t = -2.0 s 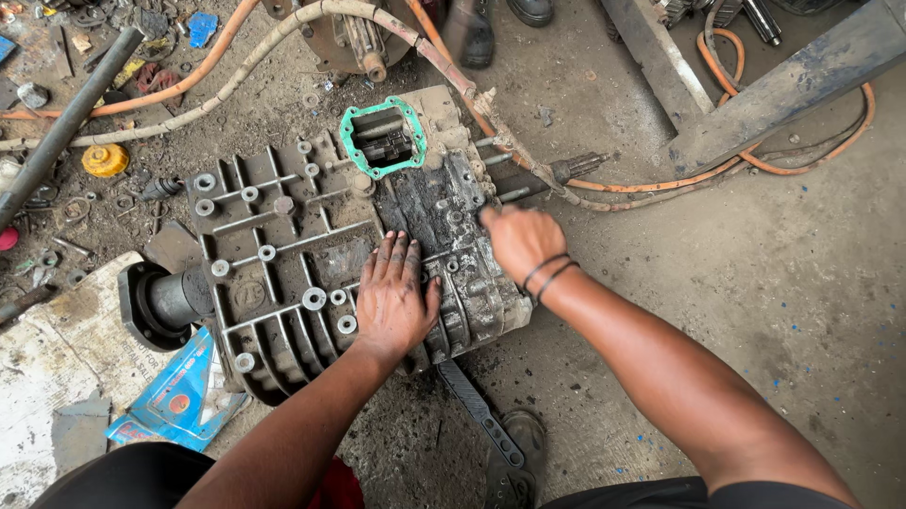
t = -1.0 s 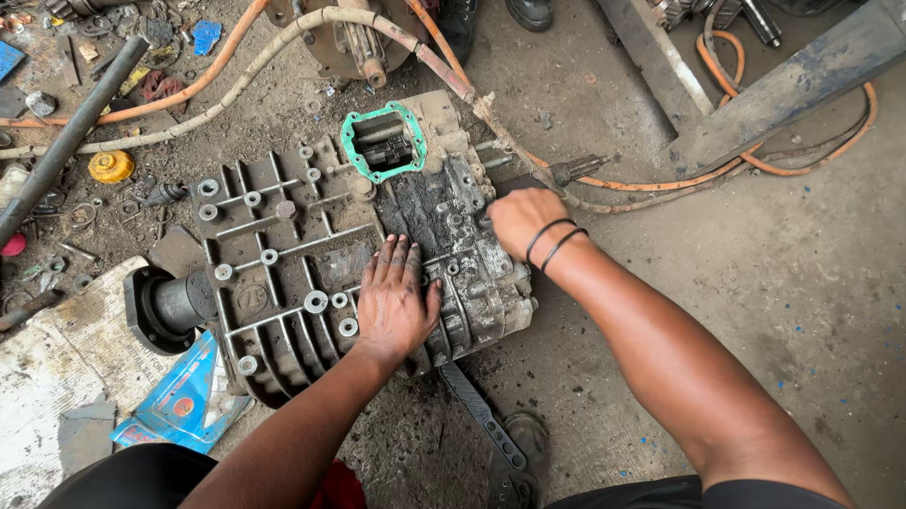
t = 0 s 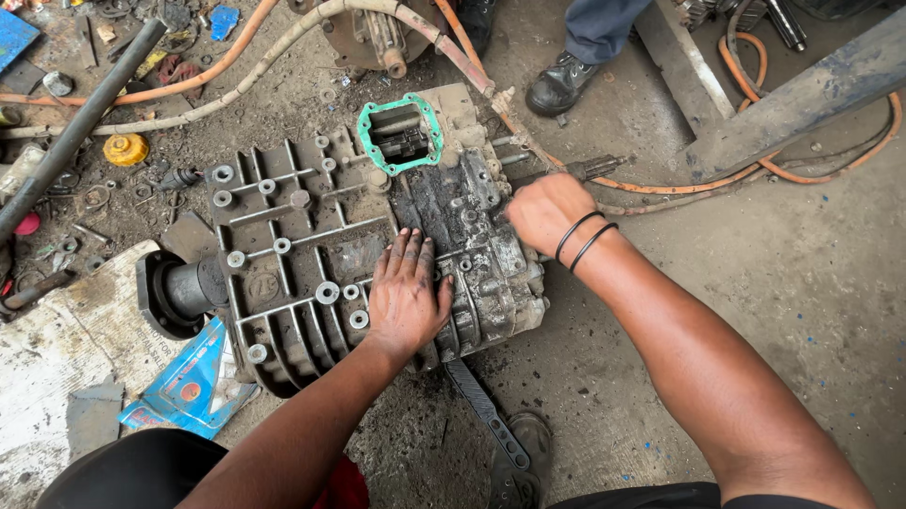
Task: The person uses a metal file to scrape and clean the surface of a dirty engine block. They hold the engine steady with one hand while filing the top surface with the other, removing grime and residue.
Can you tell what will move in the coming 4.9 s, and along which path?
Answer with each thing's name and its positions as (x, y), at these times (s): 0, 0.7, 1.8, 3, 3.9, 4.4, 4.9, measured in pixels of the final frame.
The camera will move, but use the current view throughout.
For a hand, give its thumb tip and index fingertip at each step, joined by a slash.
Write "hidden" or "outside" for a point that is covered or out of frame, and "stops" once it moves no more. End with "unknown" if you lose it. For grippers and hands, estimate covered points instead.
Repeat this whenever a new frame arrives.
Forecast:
thin flat metal file: (507, 208) (528, 212) (525, 216) (545, 204) (535, 213) (527, 243) (545, 241)
right hand: (524, 216)/(532, 218) (534, 207)/(535, 209) (525, 219)/(536, 221) (518, 208)/(521, 209) (512, 222)/(521, 223) (518, 236)/(527, 233) (539, 232)/(549, 228)

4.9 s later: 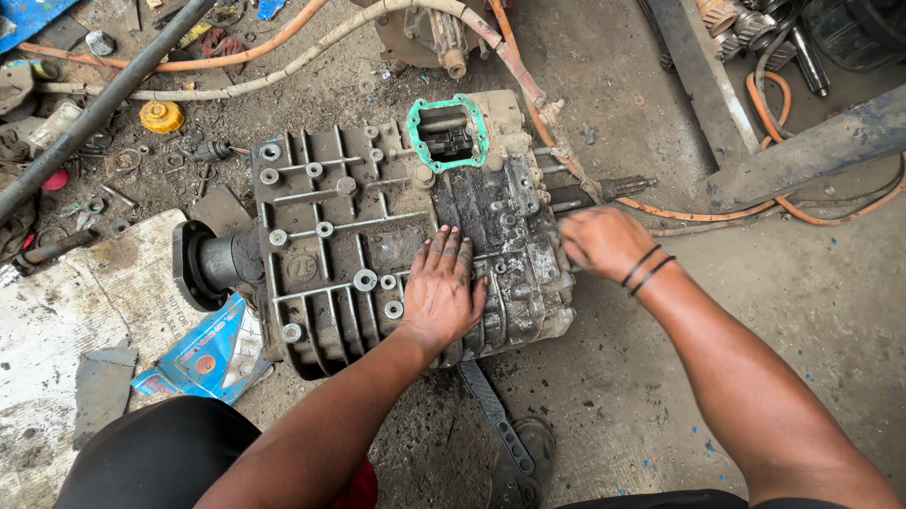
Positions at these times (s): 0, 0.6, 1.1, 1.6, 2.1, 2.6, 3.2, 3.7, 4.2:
thin flat metal file: (573, 252) (567, 217) (555, 224) (624, 214) (598, 216) (592, 223) (598, 218) (580, 215) (594, 213)
right hand: (569, 241)/(579, 239) (543, 225)/(555, 227) (543, 228)/(551, 227) (594, 214)/(602, 224) (571, 215)/(577, 224) (564, 222)/(570, 231) (568, 215)/(574, 225) (550, 218)/(559, 230) (565, 212)/(571, 224)

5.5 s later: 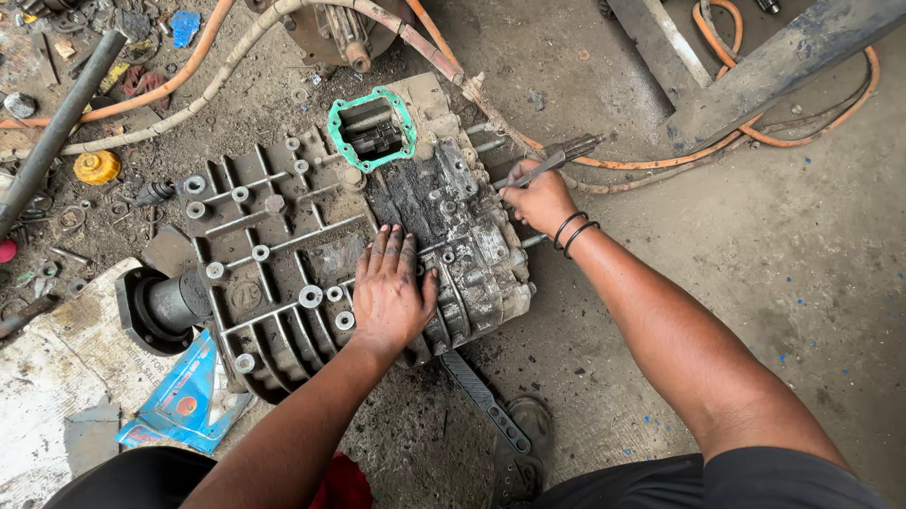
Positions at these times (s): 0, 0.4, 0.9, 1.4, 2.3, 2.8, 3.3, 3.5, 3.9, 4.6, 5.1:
thin flat metal file: (531, 175) (531, 167) (542, 172) (528, 175) (532, 169) (518, 170) (526, 170) (525, 171) (504, 172) (527, 165) (513, 173)
right hand: (503, 191)/(512, 189) (517, 176)/(516, 185) (525, 174)/(522, 181) (513, 179)/(512, 186) (517, 175)/(515, 180) (500, 182)/(500, 192) (510, 174)/(509, 185) (508, 174)/(509, 186) (491, 182)/(491, 192) (511, 170)/(511, 181) (500, 181)/(502, 187)

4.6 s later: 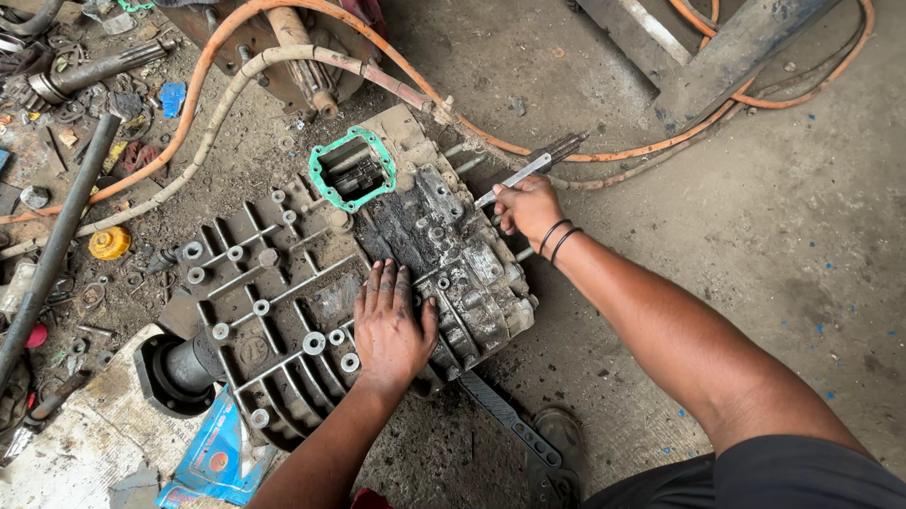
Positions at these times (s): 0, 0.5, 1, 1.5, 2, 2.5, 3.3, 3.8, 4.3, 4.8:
thin flat metal file: (512, 181) (500, 190) (513, 179) (503, 181) (500, 185) (510, 187) (489, 191) (506, 183) (514, 180) (490, 191)
right hand: (497, 188)/(499, 199) (488, 201)/(492, 206) (498, 189)/(503, 199) (487, 193)/(490, 201) (489, 197)/(490, 205) (499, 200)/(504, 207) (478, 209)/(483, 215) (492, 199)/(499, 206) (494, 195)/(498, 201) (479, 210)/(483, 215)

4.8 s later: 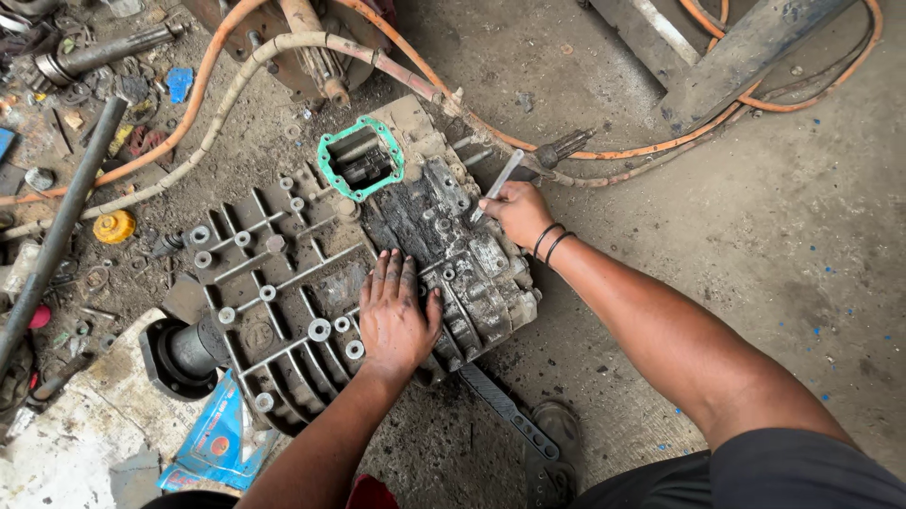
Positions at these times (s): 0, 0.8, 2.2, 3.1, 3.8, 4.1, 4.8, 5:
thin flat metal file: (497, 185) (508, 172) (472, 186) (477, 181) (489, 179) (480, 185) stops
right hand: (485, 205)/(489, 209) (487, 195)/(495, 201) (467, 205)/(477, 215) (467, 205)/(476, 210) (480, 192)/(492, 205) (469, 204)/(485, 215) stops

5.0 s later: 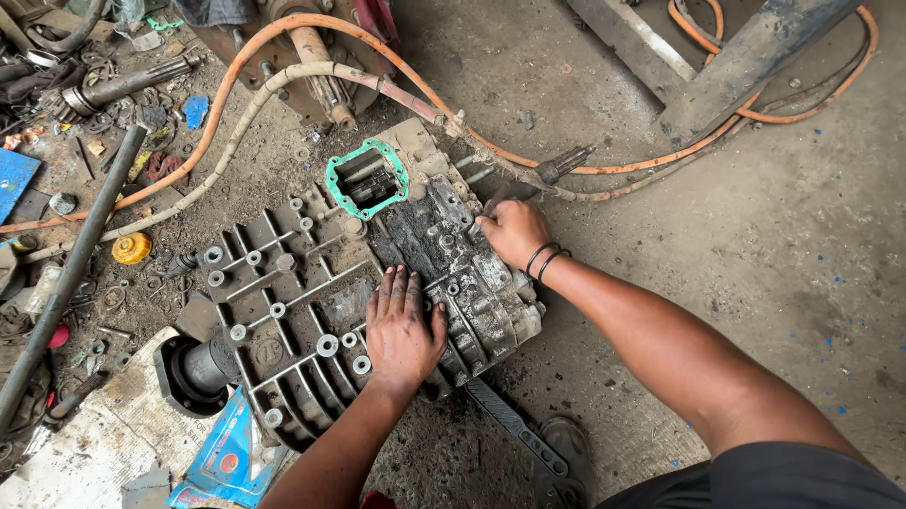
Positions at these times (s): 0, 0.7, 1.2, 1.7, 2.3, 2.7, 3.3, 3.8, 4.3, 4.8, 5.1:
thin flat metal file: (491, 206) (504, 197) (519, 192) (512, 196) (508, 191) (502, 194) (508, 188) (504, 189) (486, 194) (498, 181) (486, 187)
right hand: (476, 221)/(495, 234) (490, 216)/(501, 227) (498, 205)/(502, 214) (495, 213)/(502, 219) (490, 207)/(496, 214) (485, 214)/(493, 223) (492, 207)/(497, 216) (486, 208)/(494, 217) (475, 219)/(479, 224) (490, 220)/(497, 214) (499, 219)/(497, 205)

